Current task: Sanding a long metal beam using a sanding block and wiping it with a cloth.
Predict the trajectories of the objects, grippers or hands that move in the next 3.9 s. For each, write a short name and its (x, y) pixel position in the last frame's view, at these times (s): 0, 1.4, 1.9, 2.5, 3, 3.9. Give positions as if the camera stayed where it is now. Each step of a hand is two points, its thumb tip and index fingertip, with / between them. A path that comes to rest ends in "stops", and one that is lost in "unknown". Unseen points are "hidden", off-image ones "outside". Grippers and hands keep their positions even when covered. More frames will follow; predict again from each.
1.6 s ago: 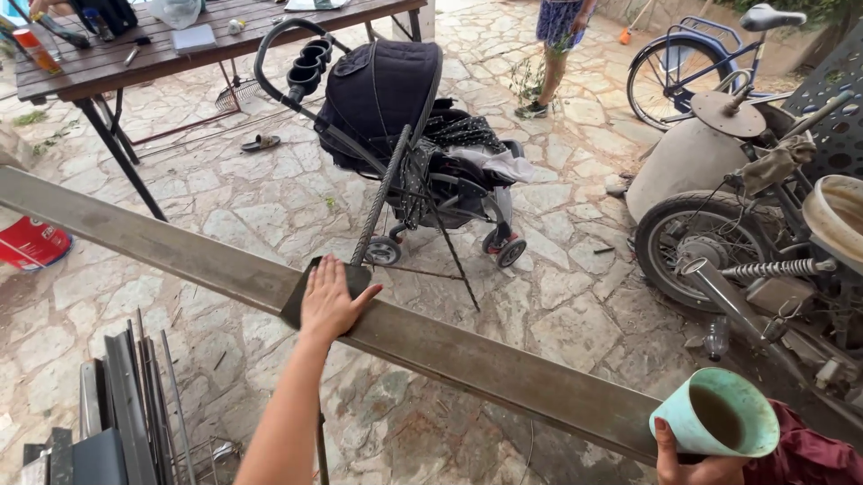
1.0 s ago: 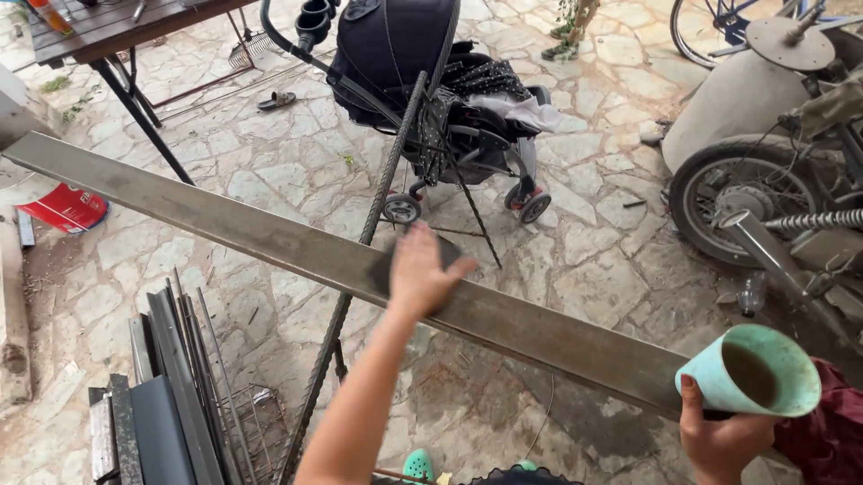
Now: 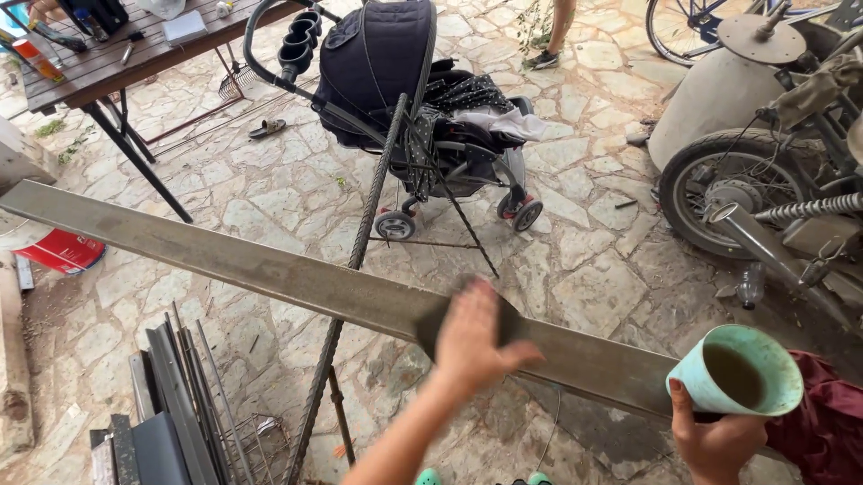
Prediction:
dark sanding pad: (467, 326) (515, 352) (539, 364) (504, 351) (527, 352) (297, 286)
mint green plastic cup: (736, 375) (721, 370) (707, 371) (708, 365) (713, 368) (730, 371)
left hand: (543, 346)/(492, 286) (591, 414)/(555, 321) (607, 414)/(586, 340) (573, 406)/(548, 324) (595, 414)/(566, 326) (358, 331)/(321, 253)
right hand: (676, 384)/(735, 376) (668, 382)/(738, 375) (656, 379)/(711, 380) (654, 376)/(721, 370) (658, 376)/(732, 370) (672, 381)/(750, 370)

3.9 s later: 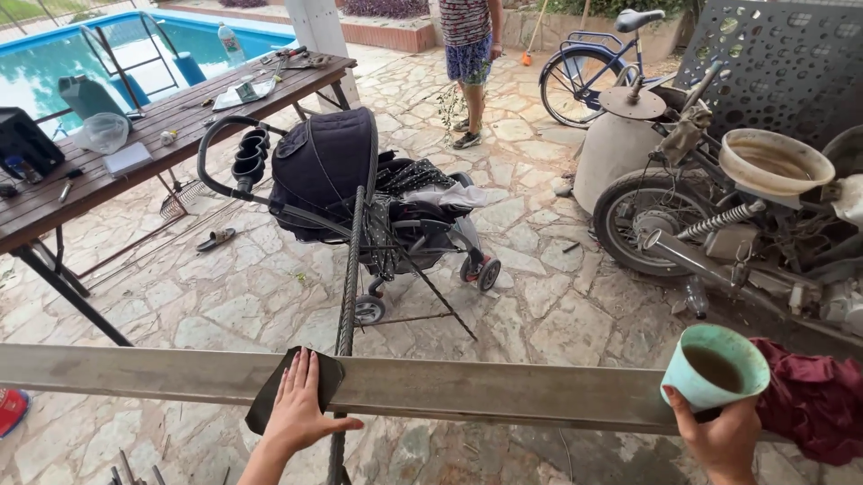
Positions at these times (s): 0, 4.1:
dark sanding pad: (293, 391) outside
maroon cloth: (812, 400) (512, 351)
left hand: (364, 424)/(312, 351) outside
right hand: (671, 393)/(729, 366) (508, 352)/(513, 327)

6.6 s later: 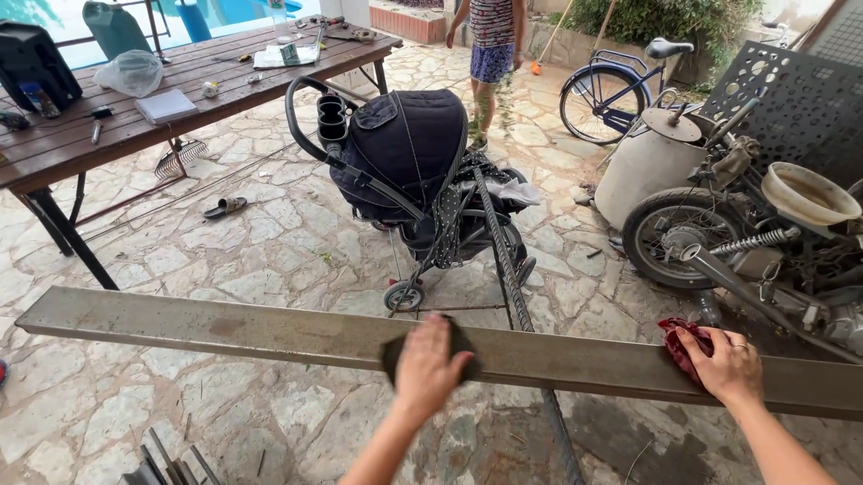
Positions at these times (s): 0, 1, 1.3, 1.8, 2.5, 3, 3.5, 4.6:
dark sanding pad: (429, 353) (478, 360) (278, 329) (299, 338) (428, 353) (449, 359) (487, 365) (447, 360)
left hand: (461, 346)/(433, 314) (504, 348)/(475, 318) (323, 303)/(287, 295) (338, 318)/(303, 303) (484, 357)/(424, 317) (503, 371)/(447, 319) (550, 383)/(492, 326) (526, 378)/(466, 327)

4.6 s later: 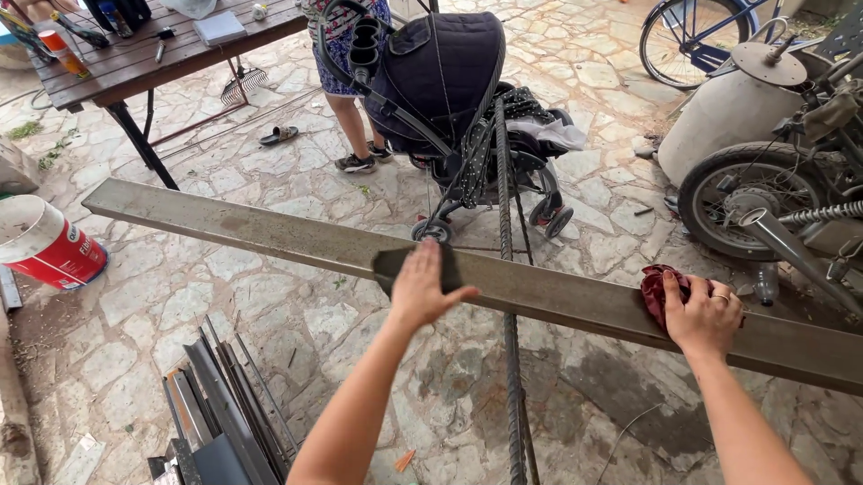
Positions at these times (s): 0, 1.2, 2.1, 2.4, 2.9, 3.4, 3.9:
dark sanding pad: (417, 271) (498, 298) (420, 266) (478, 273) (478, 270) (429, 258) (425, 293)
left hand: (485, 295)/(442, 245) (556, 340)/(523, 270) (468, 262)/(445, 233) (528, 282)/(499, 243) (528, 291)/(502, 241) (489, 276)/(455, 230) (417, 310)/(423, 271)
right hand: (670, 276)/(689, 279) (669, 280)/(689, 283) (671, 278)/(690, 280) (674, 278)/(692, 281) (674, 280)/(692, 285) (676, 277)/(692, 284) (650, 296)/(673, 284)

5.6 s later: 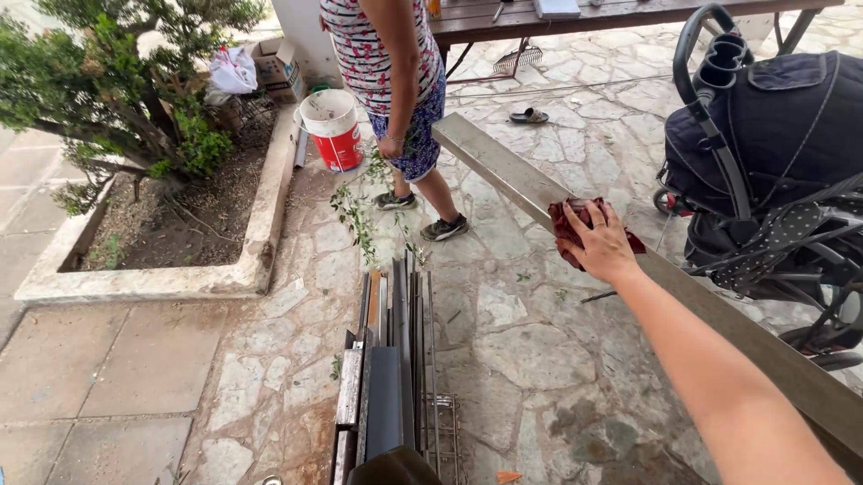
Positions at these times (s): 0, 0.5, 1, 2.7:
dark sanding pad: hidden hidden (493, 426) outside
maroon cloth: (588, 232) (791, 386) outside outside
right hand: (556, 236)/(568, 201) (775, 384)/(785, 345) outside unknown

